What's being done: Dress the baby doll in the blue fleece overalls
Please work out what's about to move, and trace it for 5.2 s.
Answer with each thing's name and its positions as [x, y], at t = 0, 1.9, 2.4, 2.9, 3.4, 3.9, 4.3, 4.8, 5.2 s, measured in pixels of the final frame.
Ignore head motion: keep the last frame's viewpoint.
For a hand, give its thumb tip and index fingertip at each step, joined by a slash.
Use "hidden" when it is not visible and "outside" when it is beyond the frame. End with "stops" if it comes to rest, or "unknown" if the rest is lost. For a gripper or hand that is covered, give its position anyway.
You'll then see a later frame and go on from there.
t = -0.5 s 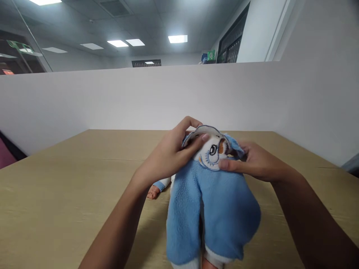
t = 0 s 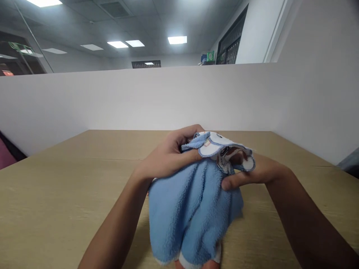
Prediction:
blue fleece overalls: [197, 196] [219, 175] [224, 170] [204, 236] [196, 250] [197, 232] [194, 257] [192, 256] [190, 224]
left hand: [216, 152]/[204, 149] [199, 174]/[209, 156] [214, 185]/[226, 158] [198, 268]/[198, 233] [186, 241]/[187, 227] [180, 236]/[181, 219] [179, 261]/[178, 242] [181, 260]/[177, 231] [173, 226]/[174, 210]

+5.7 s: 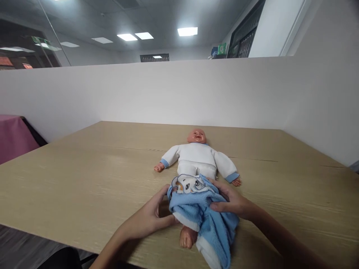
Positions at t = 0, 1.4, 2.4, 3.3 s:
blue fleece overalls: [202, 209] [206, 202] [213, 204] [209, 204]
left hand: [180, 215]/[181, 186] [200, 193]/[205, 189] [188, 210]/[207, 209] [195, 213]/[216, 208]
right hand: [212, 206]/[202, 180] [227, 206]/[208, 194] unknown

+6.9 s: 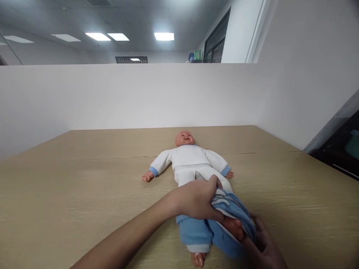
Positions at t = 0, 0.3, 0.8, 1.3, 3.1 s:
blue fleece overalls: [216, 223] [220, 211] [222, 204] [212, 200] [189, 189]
left hand: [227, 227]/[220, 194] [227, 217]/[225, 186] [226, 224]/[222, 190] [200, 204]/[196, 187] unknown
right hand: [237, 220]/[235, 211] [240, 212]/[239, 199] [240, 207]/[233, 196] [214, 175]/[214, 175] [203, 166]/[203, 168]

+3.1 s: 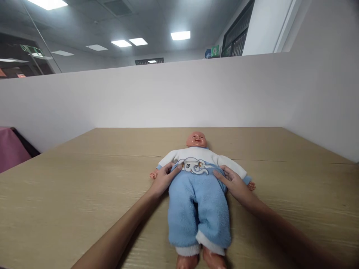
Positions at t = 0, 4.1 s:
baby doll in white suit: [197, 172] [198, 181]

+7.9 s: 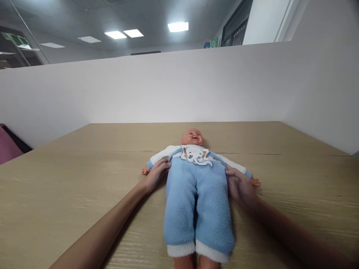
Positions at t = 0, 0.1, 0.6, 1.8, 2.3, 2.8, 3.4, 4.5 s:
right hand: [224, 171]/[217, 159] [225, 171]/[218, 159] [223, 168]/[219, 162] [170, 151]/[170, 149] [176, 157]/[167, 159] [174, 156]/[165, 154] [181, 141]/[179, 138] [183, 146]/[178, 142]

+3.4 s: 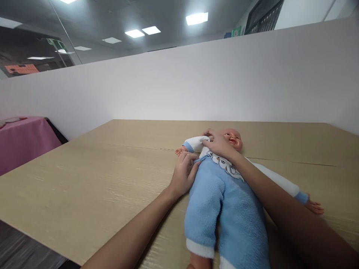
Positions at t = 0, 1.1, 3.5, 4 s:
right hand: [205, 142]/[203, 138] [208, 148]/[202, 143] [226, 151]/[226, 153] [226, 153]/[226, 154]

